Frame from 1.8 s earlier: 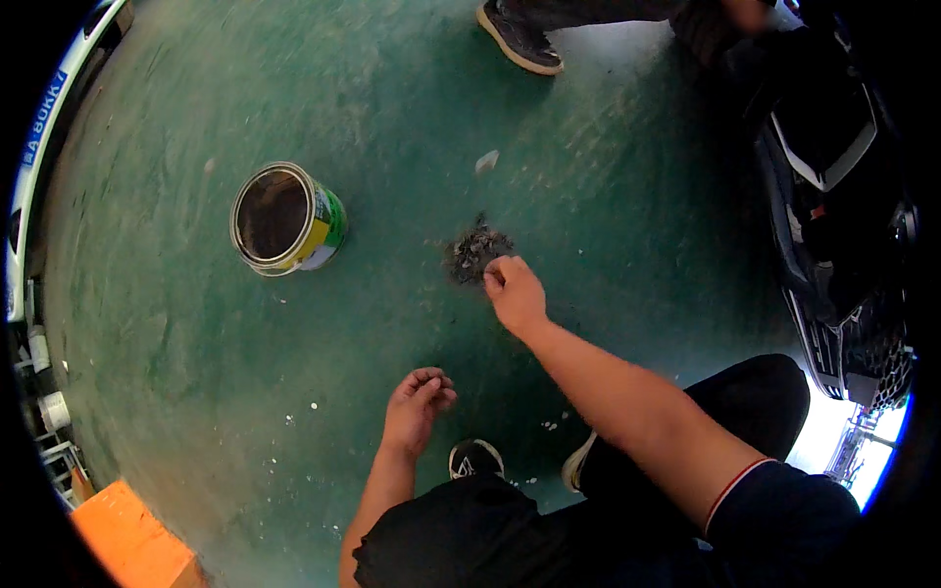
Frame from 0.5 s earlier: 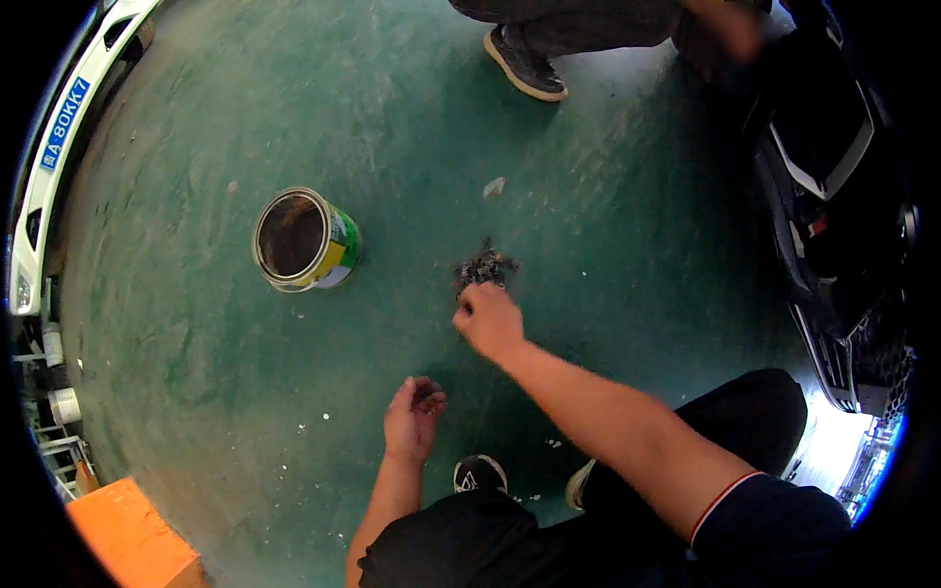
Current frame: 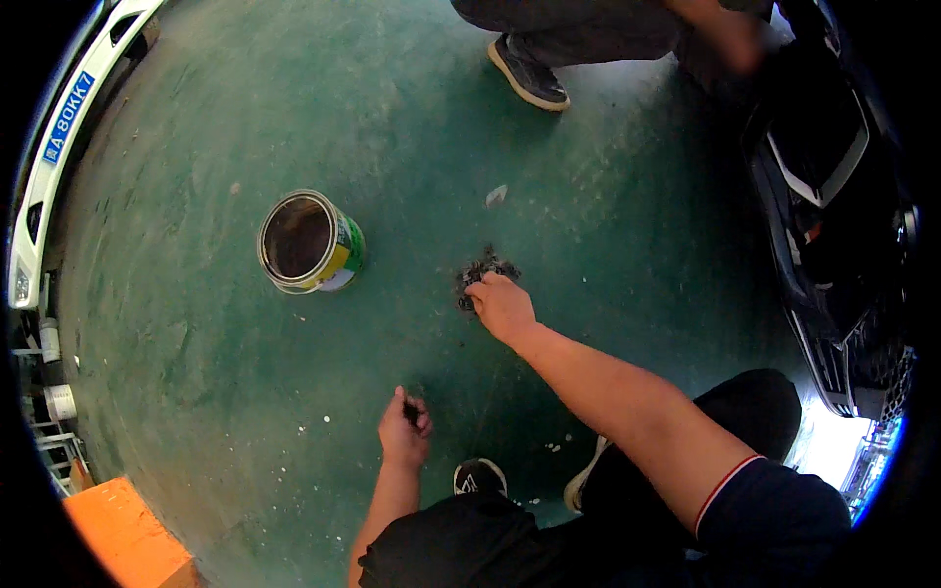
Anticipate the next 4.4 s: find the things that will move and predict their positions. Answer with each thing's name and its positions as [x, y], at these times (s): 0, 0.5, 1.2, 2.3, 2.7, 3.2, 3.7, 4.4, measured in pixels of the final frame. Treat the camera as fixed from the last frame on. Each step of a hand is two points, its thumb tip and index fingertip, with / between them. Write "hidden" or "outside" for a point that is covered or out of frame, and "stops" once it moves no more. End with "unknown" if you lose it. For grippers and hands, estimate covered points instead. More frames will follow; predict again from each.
handful of small dark screws: [413, 413] [425, 414] [414, 392] [436, 422] [434, 424] [417, 417] [423, 420] [430, 418]
left hand: [397, 387]/[408, 403] [411, 391]/[421, 401] [402, 376]/[408, 367] [425, 406]/[427, 408] [423, 407]/[425, 407] [404, 405]/[407, 404] [410, 408]/[419, 406] [416, 403]/[425, 402]
right hand: [476, 297]/[471, 291] [470, 305]/[470, 296] [413, 385]/[408, 364] [475, 347]/[480, 318] [485, 280]/[490, 274] [447, 318]/[441, 325] [420, 413]/[424, 404] [491, 320]/[497, 313]

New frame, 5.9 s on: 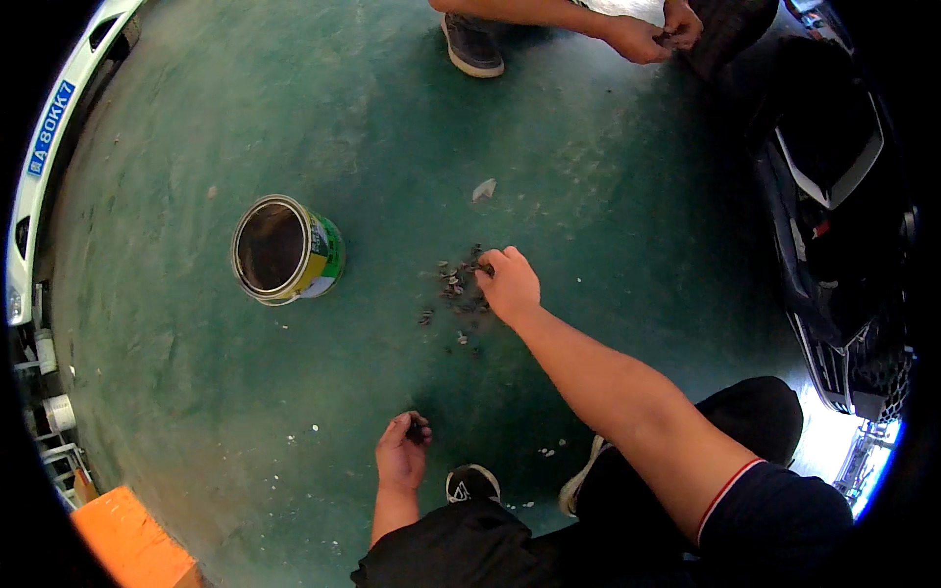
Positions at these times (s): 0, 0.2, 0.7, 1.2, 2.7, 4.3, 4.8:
handful of small dark screws: [418, 429] [401, 428] [325, 441] [338, 446] outside outside hidden
small dark screw: hidden hidden [312, 439] [325, 419] outside outside [763, 560]
left hand: [403, 418]/[411, 416] [382, 416]/[392, 413] [293, 434]/[314, 425] [318, 423]/[325, 423] outside outside unknown
right hand: [480, 275]/[484, 264] [431, 311]/[433, 297] [323, 448]/[312, 426] [332, 427]/[336, 414] outside outside [767, 566]/[756, 556]

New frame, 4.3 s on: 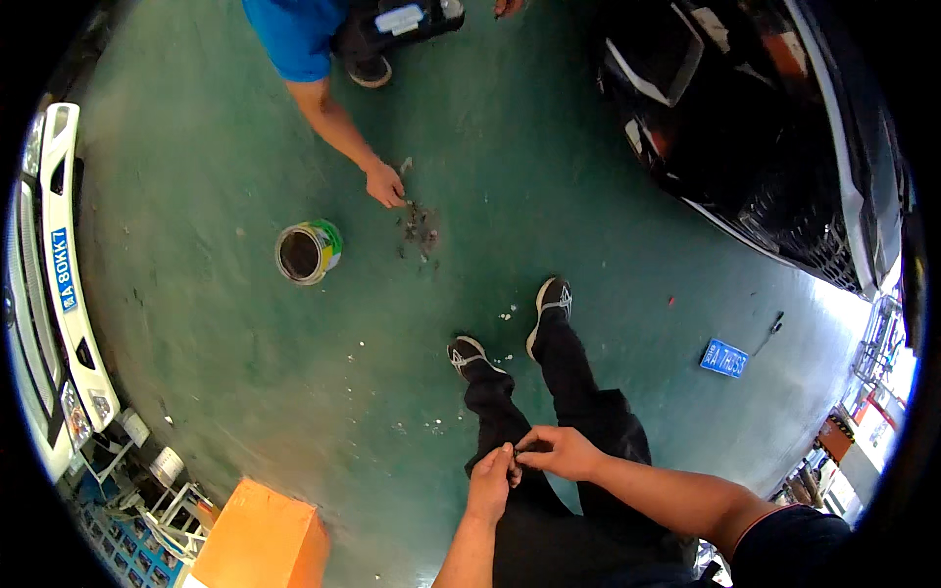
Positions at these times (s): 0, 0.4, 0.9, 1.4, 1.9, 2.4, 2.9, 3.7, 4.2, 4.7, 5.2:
handful of small dark screws: [510, 467] [497, 494] [600, 463] [766, 160] [797, 92] [825, 150] [802, 118] hidden hidden hidden hidden
small dark screw: [516, 451] [652, 402] [705, 396] [825, 299] [835, 128] [824, 120] [829, 126] hidden hidden [822, 110] [822, 113]
left hand: [506, 448]/[512, 461] [488, 476]/[491, 484] [602, 422]/[593, 446] [766, 126]/[757, 123] [788, 68]/[781, 60] [812, 109]/[811, 112] [789, 79]/[787, 89] [819, 47]/[812, 57] [809, 101]/[794, 90] [815, 95]/[808, 97] [815, 100]/[809, 100]
right hand: [521, 456]/[522, 448] [653, 408]/[646, 397] [717, 382]/[711, 382] [830, 301]/[825, 295] [838, 134]/[833, 127] [828, 130]/[823, 121] [831, 135]/[827, 130] [775, 84]/[768, 84] [802, 111]/[795, 105] [827, 124]/[821, 115] [827, 125]/[824, 120]

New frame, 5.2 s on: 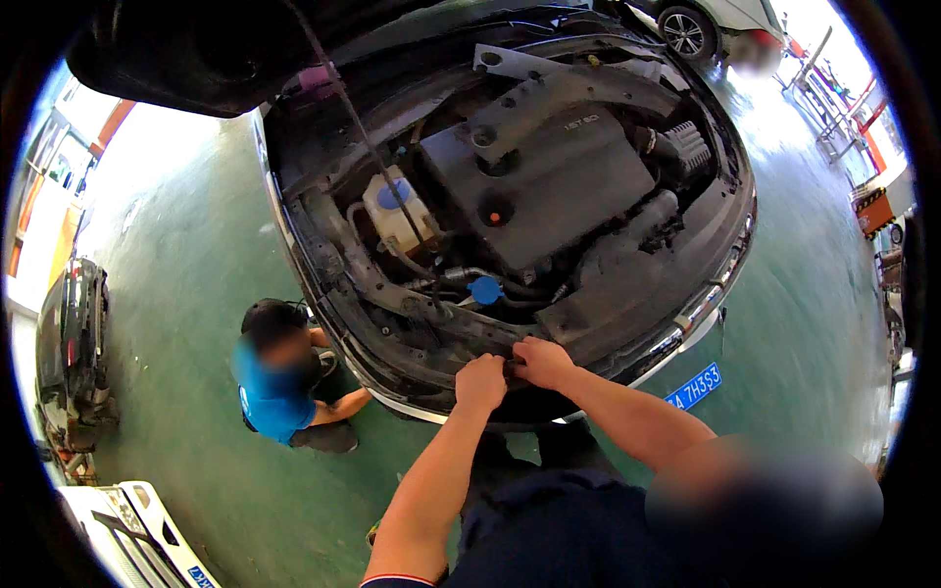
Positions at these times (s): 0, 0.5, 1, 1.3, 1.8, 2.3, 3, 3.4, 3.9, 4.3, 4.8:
handful of small dark screws: hidden hidden [487, 428] [475, 434] [450, 424] [429, 446] [423, 446] [423, 445] [417, 443] [410, 434] [416, 426]
small dark screw: hidden hidden [483, 403] [479, 414] [437, 355] [443, 354] [439, 355] [438, 355] [434, 358] [428, 358] [426, 358]
left hand: [496, 371]/[498, 365] [496, 369]/[494, 363] [474, 398]/[492, 397] [460, 417]/[473, 414] [445, 401]/[456, 406] [424, 425]/[434, 430] [422, 423]/[432, 430] [420, 422]/[429, 428] [414, 420]/[422, 425] [404, 411]/[416, 416] [406, 409]/[419, 403]
right hand: [517, 368]/[518, 359] [514, 366]/[516, 361] [493, 420]/[489, 408] [485, 414]/[483, 404] [438, 360]/[438, 350] [446, 358]/[441, 347] [442, 360]/[441, 351] [440, 361]/[440, 355] [435, 364]/[439, 355] [429, 364]/[430, 355] [426, 366]/[430, 357]

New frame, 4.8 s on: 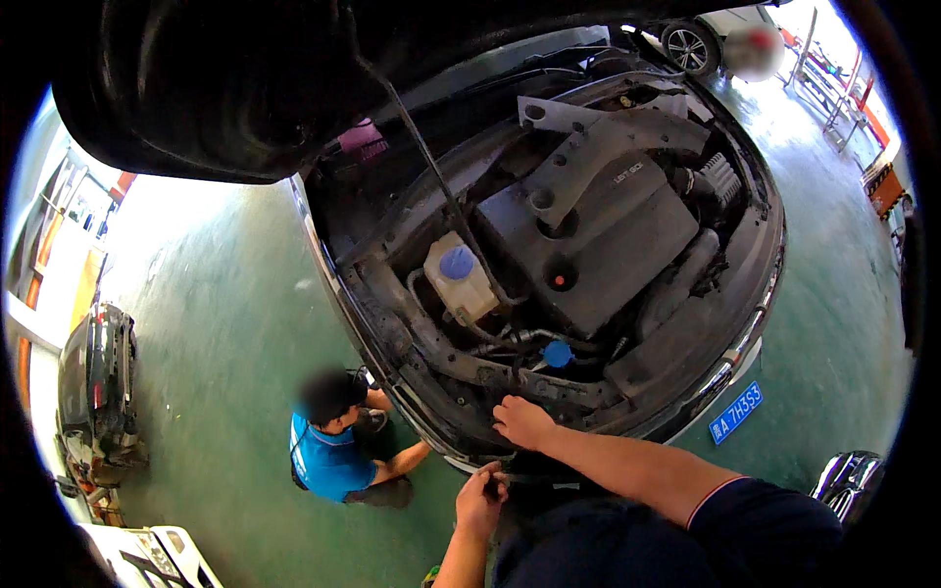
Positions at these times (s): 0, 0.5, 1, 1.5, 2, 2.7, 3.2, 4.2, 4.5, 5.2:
handful of small dark screws: [493, 487] [490, 479] [478, 451] hidden hidden hidden hidden hidden hidden hidden
small dark screw: hidden [487, 456] [471, 427] [428, 366] [430, 368] [421, 370] [410, 370] hidden hidden hidden
left hand: [483, 472]/[494, 465] [476, 459]/[484, 461] [462, 426]/[476, 440] [459, 414]/[452, 437] [461, 415]/[453, 437] [454, 419]/[446, 442] [441, 422]/[433, 442] [499, 469]/[507, 463] [621, 455]/[622, 453] [783, 387]/[782, 392]
right hand: [497, 428]/[499, 419] [495, 454]/[493, 444] [475, 425]/[475, 416] [431, 369]/[430, 362] [434, 371]/[430, 364] [428, 374]/[424, 367] [418, 375]/[414, 368] [572, 487]/[565, 480] [656, 455]/[650, 446] [782, 392]/[776, 386]

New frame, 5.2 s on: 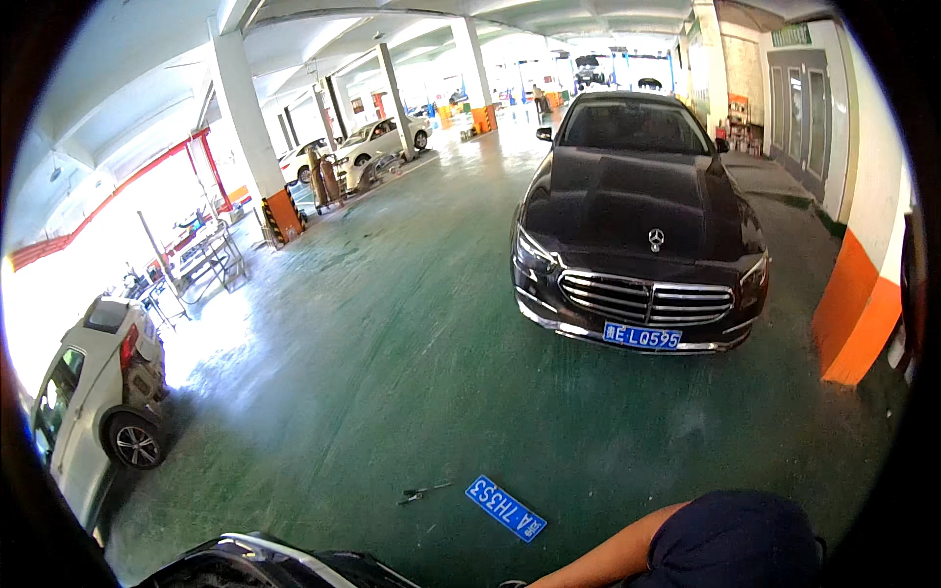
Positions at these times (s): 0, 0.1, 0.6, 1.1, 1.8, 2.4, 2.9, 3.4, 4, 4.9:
handful of small dark screws: hidden hidden hidden hidden hidden outside [330, 574] [306, 582] hidden hidden
long black-handled screwdriver: [428, 490] [428, 490] [428, 490] [428, 490] [424, 492] [336, 492] [296, 513] [266, 535] [260, 564] [255, 579]
left hand: outside outside outside outside outside outside [325, 586]/[323, 580] outside/[296, 584] [291, 585]/[292, 581] [296, 585]/[302, 583]
right hand: outside outside [400, 565]/[399, 564] [459, 503]/[463, 502] [430, 495]/[424, 492] [339, 463]/[338, 469] [297, 475]/[294, 481] [260, 495]/[255, 497] [241, 550]/[231, 557] [228, 576]/[224, 580]

